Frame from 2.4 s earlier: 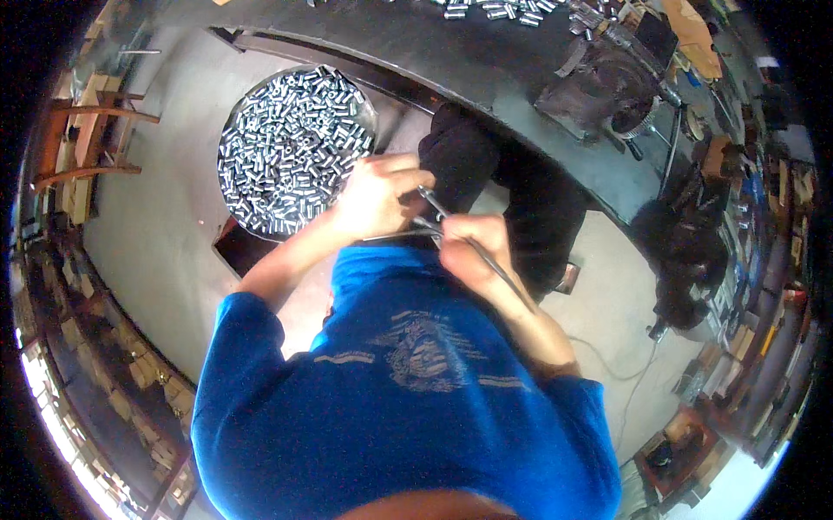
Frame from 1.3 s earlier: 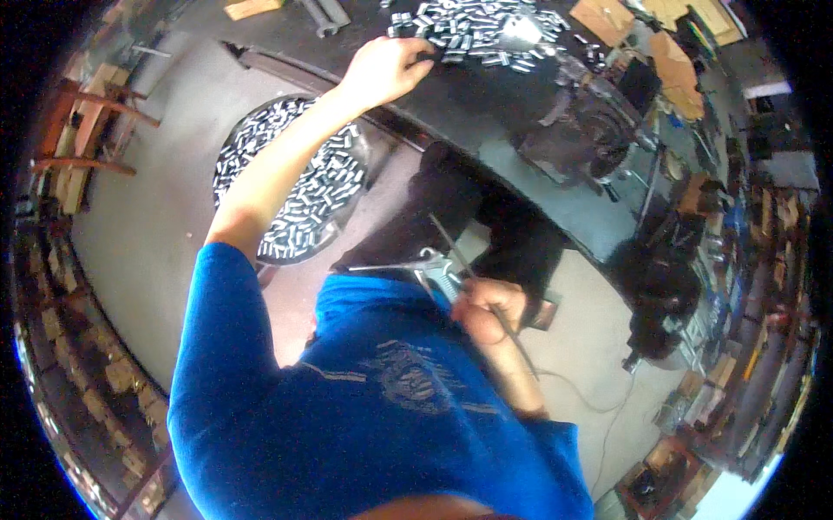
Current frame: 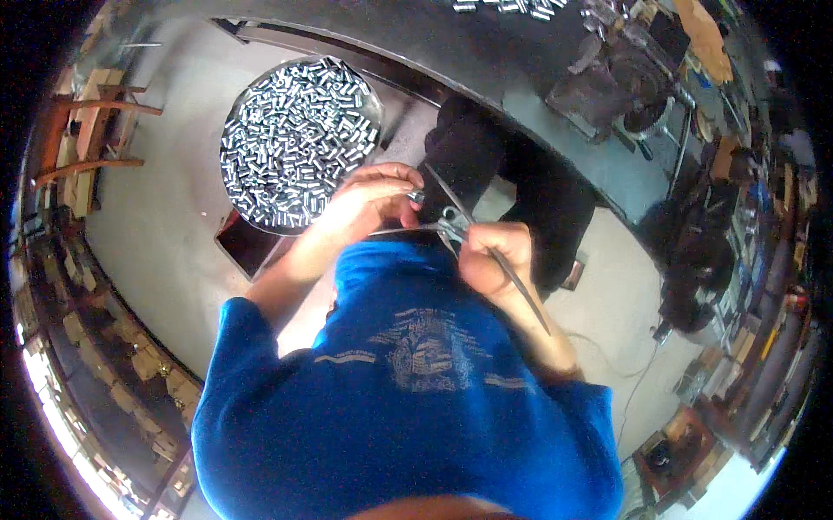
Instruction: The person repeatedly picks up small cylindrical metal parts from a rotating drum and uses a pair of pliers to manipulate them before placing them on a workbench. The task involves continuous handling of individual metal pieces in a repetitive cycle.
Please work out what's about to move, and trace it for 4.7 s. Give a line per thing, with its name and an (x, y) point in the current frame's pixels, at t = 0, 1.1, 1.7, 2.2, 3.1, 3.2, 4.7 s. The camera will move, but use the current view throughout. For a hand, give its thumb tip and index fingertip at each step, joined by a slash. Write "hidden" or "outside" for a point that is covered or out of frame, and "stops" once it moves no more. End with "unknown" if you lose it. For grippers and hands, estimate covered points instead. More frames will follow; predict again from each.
long thin metal file: (492, 251) (470, 249) (505, 224) (489, 261) (514, 257) (513, 255) (502, 255)
small cylindrical metal part: (415, 196) (434, 214) (426, 179) (400, 166) (490, 9) (495, 3) hidden
left hand: (403, 183)/(418, 185) (434, 199)/(437, 201) (428, 185)/(438, 177) (400, 174)/(405, 160) (473, 28)/(480, 21) (475, 23)/(484, 15) (355, 145)/(356, 139)
right hand: (460, 260)/(489, 260) (435, 245)/(462, 247) (473, 226)/(486, 243) (461, 272)/(491, 282) (484, 262)/(503, 280) (483, 262)/(504, 278) (475, 264)/(493, 278)

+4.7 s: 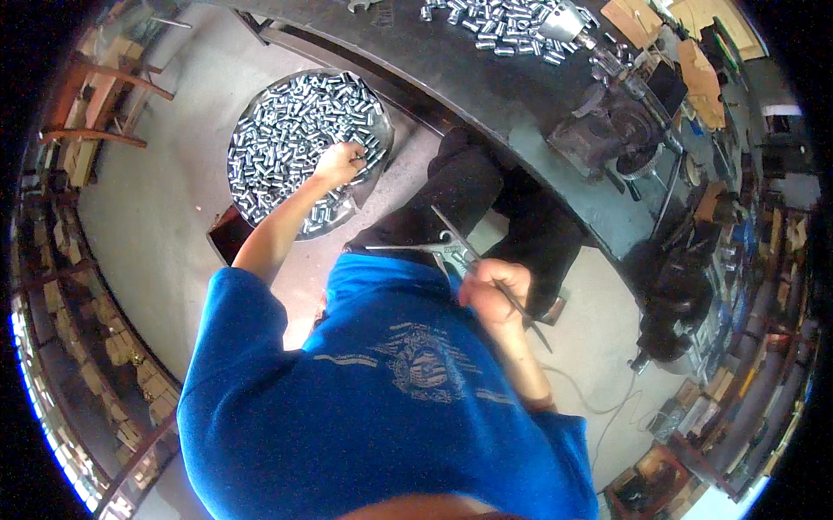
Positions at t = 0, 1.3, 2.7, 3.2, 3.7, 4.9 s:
long thin metal file: (495, 278) (485, 264) (524, 276) (513, 280) (502, 279) (488, 264)
small cylindrical metal part: (361, 157) (434, 232) (446, 120) (471, 28) hidden hidden
small cylindrical metal part: hidden hidden hidden hidden (354, 139) (419, 216)
left hand: (362, 162)/(363, 156) (433, 243)/(447, 229) (443, 122)/(447, 114) (462, 34)/(474, 25) (356, 145)/(356, 135) (408, 196)/(423, 214)
right hand: (469, 285)/(484, 299) (445, 265)/(477, 269) (497, 271)/(508, 290) (488, 278)/(507, 295) (479, 282)/(498, 295) (455, 274)/(486, 273)

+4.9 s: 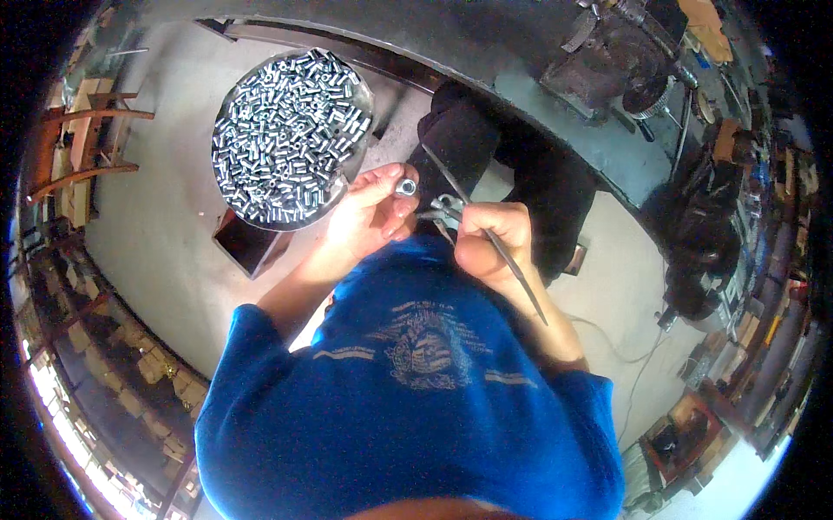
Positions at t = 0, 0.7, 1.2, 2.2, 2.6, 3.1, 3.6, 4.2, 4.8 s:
long thin metal file: (488, 231) (484, 230) (505, 255) (523, 246) (521, 244) (519, 243) (516, 244) (512, 244) (493, 231)
small cylindrical metal part: (406, 187) (431, 193) (399, 168) (414, 31) outside hidden hidden hidden hidden
small cylindrical metal part: hidden hidden hidden hidden hidden hidden hidden (346, 109) (411, 187)
left hand: (390, 168)/(410, 184) (433, 201)/(441, 185) (402, 175)/(408, 160) (412, 44)/(417, 34) outside (341, 83)/(341, 79) (353, 113)/(346, 110) (342, 120)/(346, 109) (390, 188)/(415, 175)
right hand: (450, 249)/(488, 240) (455, 249)/(475, 239) (478, 268)/(506, 276) (498, 237)/(511, 259) (495, 240)/(509, 264) (496, 239)/(509, 263) (493, 242)/(506, 265) (485, 249)/(508, 260) (460, 242)/(492, 242)

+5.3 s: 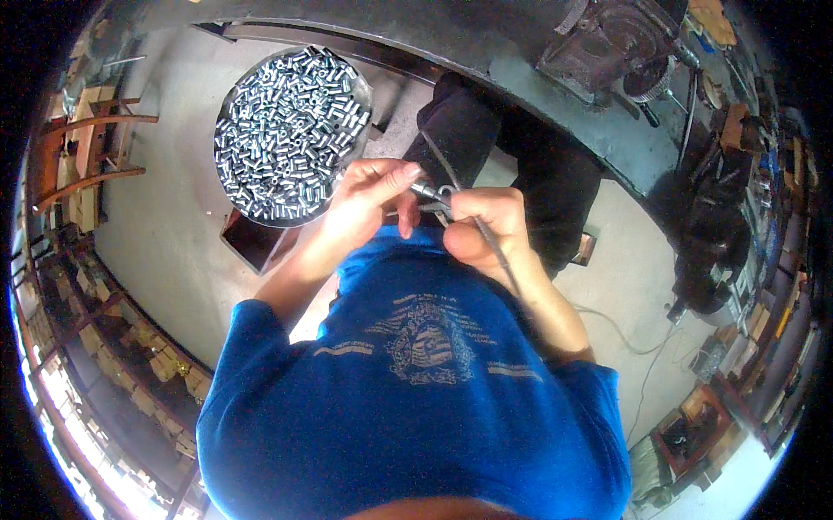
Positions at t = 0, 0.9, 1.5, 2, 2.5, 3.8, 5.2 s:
long thin metal file: (478, 222) (488, 250) (464, 217) (506, 241) (513, 240) (505, 239) (491, 223)
metal air blow gun: (444, 207) (448, 210) (426, 204) (457, 211) (457, 212) (452, 208) (450, 209)
small cylindrical metal part: (424, 190) (392, 151) (422, 175) (378, 108) outside hidden hidden
small cylindrical metal part: hidden hidden hidden hidden hidden (356, 87) (432, 192)
left hand: (409, 168)/(424, 187) (393, 161)/(400, 145) (417, 184)/(424, 164) (388, 113)/(385, 100) outside (358, 92)/(352, 88) (436, 195)/(440, 193)
right hand: (442, 236)/(477, 230) (465, 263)/(493, 268) (432, 222)/(457, 221) (475, 247)/(498, 257) (488, 240)/(507, 260) (481, 242)/(492, 256) (453, 228)/(480, 235)

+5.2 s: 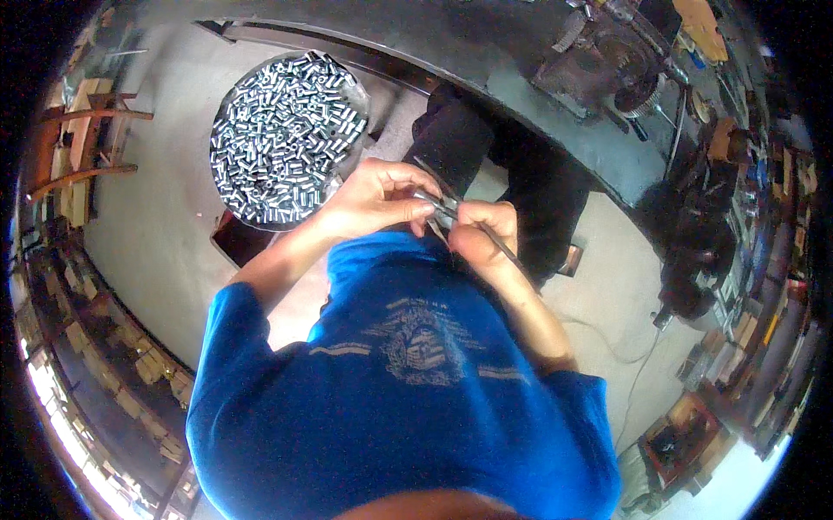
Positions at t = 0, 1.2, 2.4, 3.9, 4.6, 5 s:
long thin metal file: (484, 230) (491, 228) (489, 245) (491, 257) (491, 257) (483, 250)
steel open-end wrench: outside outside outside (370, 22) (413, 18) (414, 20)
small cylindrical metal part: (428, 199) (393, 112) hidden hidden hidden hidden
left hand: (432, 203)/(436, 200) (392, 116)/(399, 100) (331, 124)/(333, 117) (431, 54)/(423, 33) (439, 48)/(433, 33) (349, 132)/(355, 119)
right hand: (448, 235)/(473, 242) (462, 249)/(481, 256) (472, 247)/(486, 265) (464, 252)/(478, 269) (462, 261)/(483, 269) (457, 258)/(480, 264)

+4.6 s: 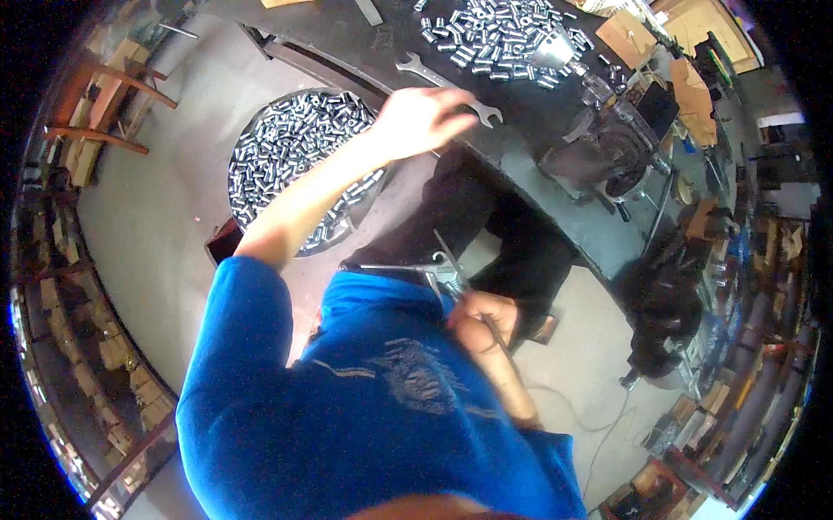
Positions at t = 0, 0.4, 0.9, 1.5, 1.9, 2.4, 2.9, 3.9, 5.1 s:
long thin metal file: (482, 312) (476, 305) (476, 309) (478, 302) (476, 292) (466, 287) (490, 284) (488, 290) (474, 303)
small cylindrical metal part: hidden hidden (369, 170) (380, 186) (418, 239) (436, 255) (421, 216) (407, 199) hidden
left hand: (466, 120)/(463, 105) (363, 179)/(371, 167) (365, 178)/(361, 176) (373, 174)/(381, 176) (413, 222)/(423, 239) (433, 249)/(439, 246) (427, 227)/(431, 217) (406, 201)/(412, 191) (355, 169)/(364, 160)
right hand: (455, 313)/(473, 322) (451, 309)/(471, 317) (453, 311)/(469, 319) (450, 310)/(473, 315) (445, 298)/(475, 299) (434, 287)/(462, 291) (463, 289)/(480, 303) (464, 298)/(482, 306) (452, 310)/(471, 316)

